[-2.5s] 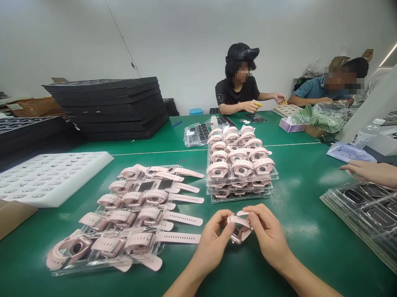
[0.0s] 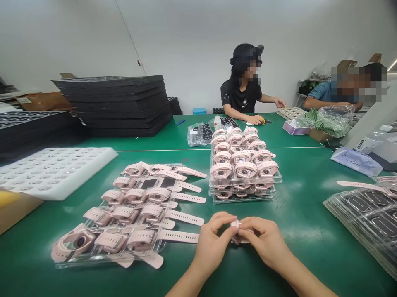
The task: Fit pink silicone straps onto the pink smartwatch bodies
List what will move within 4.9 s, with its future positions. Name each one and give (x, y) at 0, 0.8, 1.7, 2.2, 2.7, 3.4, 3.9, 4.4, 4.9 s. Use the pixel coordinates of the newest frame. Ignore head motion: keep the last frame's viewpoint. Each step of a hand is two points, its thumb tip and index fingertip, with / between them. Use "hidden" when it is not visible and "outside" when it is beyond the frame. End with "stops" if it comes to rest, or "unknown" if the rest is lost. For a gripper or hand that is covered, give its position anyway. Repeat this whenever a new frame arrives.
pink smartwatch with strap: (239, 233) (250, 241) (163, 176) (166, 180) stops
pink smartwatch with strap: (177, 170) (177, 170) (178, 173) (178, 174) (169, 158) (244, 240) (252, 251) (253, 244) (246, 245)
right hand: (241, 228)/(237, 233) (238, 233)/(237, 227) (160, 178)/(158, 178) (175, 173)/(181, 170) (174, 160)/(176, 165) (256, 220)/(256, 230) (245, 226)/(247, 226) (252, 218)/(250, 222) (250, 219)/(248, 226)

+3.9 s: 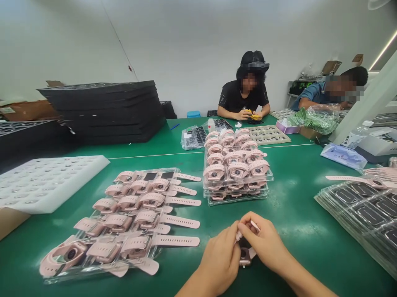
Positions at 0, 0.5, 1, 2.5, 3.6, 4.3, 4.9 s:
pink smartwatch with strap: (245, 249) (246, 243) (238, 244) (244, 250) (240, 231) (232, 236) (240, 244)
left hand: (237, 242)/(246, 234) (242, 234)/(241, 221) (232, 224)/(234, 217) (252, 244)/(252, 251) (233, 236)/(241, 231) (232, 221)/(235, 222) (237, 227)/(236, 232)
right hand: (238, 225)/(240, 226) (245, 217)/(243, 222) (242, 218)/(241, 226) (246, 216)/(246, 205) (244, 214)/(239, 211) (238, 237)/(229, 218) (237, 236)/(232, 220)

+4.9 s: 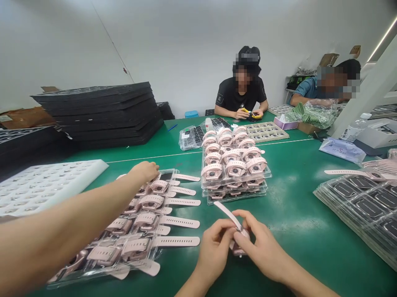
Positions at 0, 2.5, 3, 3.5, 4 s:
pink smartwatch with strap: (239, 242) (241, 224) (237, 232) (238, 235) (240, 237)
left hand: (235, 226)/(235, 230) (235, 224)/(231, 217) (236, 232)/(237, 226) stops
right hand: (236, 235)/(231, 219) (239, 220)/(235, 220) (241, 225)/(236, 230) (238, 229)/(232, 234) (239, 219)/(234, 224)

